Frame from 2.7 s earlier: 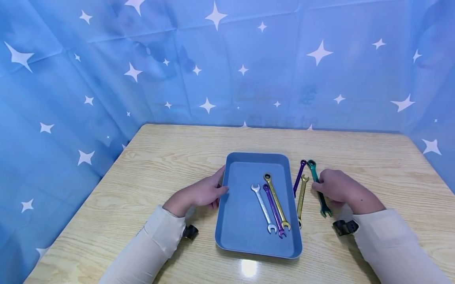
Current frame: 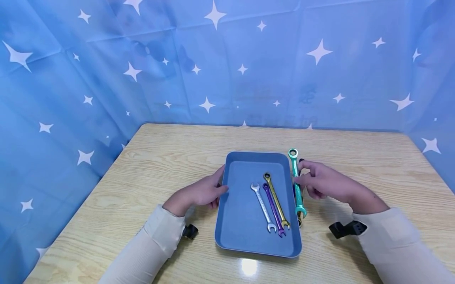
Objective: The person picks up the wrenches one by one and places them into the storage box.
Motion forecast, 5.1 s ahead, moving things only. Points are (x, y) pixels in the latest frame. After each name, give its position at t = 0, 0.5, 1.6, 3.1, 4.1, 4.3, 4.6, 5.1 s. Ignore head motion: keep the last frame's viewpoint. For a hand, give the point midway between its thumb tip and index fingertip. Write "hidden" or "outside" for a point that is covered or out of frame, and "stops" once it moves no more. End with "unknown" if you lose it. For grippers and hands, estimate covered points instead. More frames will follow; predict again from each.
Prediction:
teal wrench: (296, 183) (291, 186) (281, 190) (278, 189) stops
right hand: (301, 181) (295, 184) (284, 187) (280, 185) (278, 185) (281, 181) (290, 178) (310, 182)

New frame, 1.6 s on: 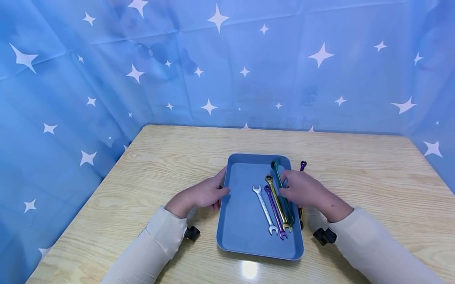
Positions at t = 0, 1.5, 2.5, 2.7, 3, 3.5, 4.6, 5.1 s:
gold wrench: (301, 207) (301, 207) (301, 207) (301, 207) (301, 207) (301, 207) (307, 202) (314, 199)
right hand: (285, 189) (281, 187) (280, 187) (282, 183) (292, 180) (311, 184) (316, 198) (321, 194)

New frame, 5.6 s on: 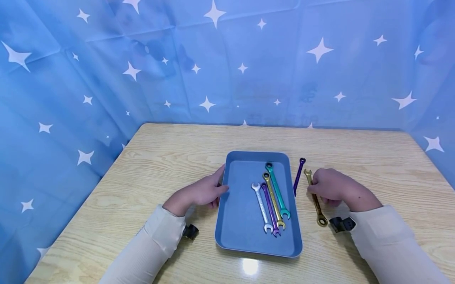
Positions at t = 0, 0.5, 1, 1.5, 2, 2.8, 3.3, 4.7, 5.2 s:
gold wrench: (315, 198) (317, 199) (320, 197) (319, 196) (316, 190) (304, 178) (296, 181) (258, 196) (252, 201)
right hand: (320, 192) (320, 193) (321, 194) (321, 192) (318, 184) (305, 173) (299, 175) (263, 193) (257, 197)

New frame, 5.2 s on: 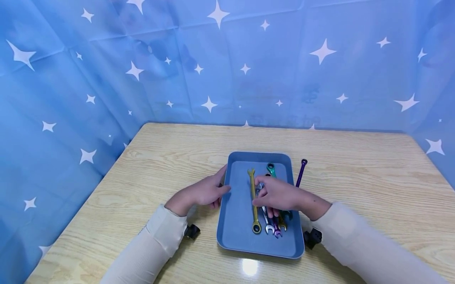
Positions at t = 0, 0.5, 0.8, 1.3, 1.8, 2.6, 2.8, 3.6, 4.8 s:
right hand: (259, 198) (258, 201) (257, 201) (257, 202) (270, 190) (303, 174) (305, 178) (306, 189) (312, 190)

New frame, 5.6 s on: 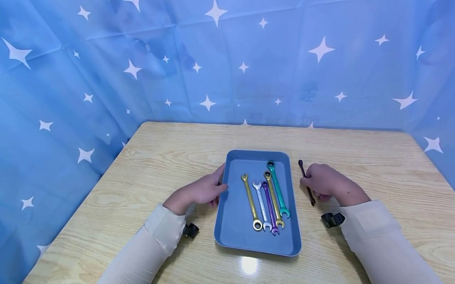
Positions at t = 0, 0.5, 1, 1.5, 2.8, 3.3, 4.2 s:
dark purple wrench: (306, 183) (303, 180) (298, 173) (295, 168) (261, 185) (256, 191) hidden
right hand: (311, 187) (309, 183) (303, 178) (297, 167) (268, 183) (262, 189) unknown

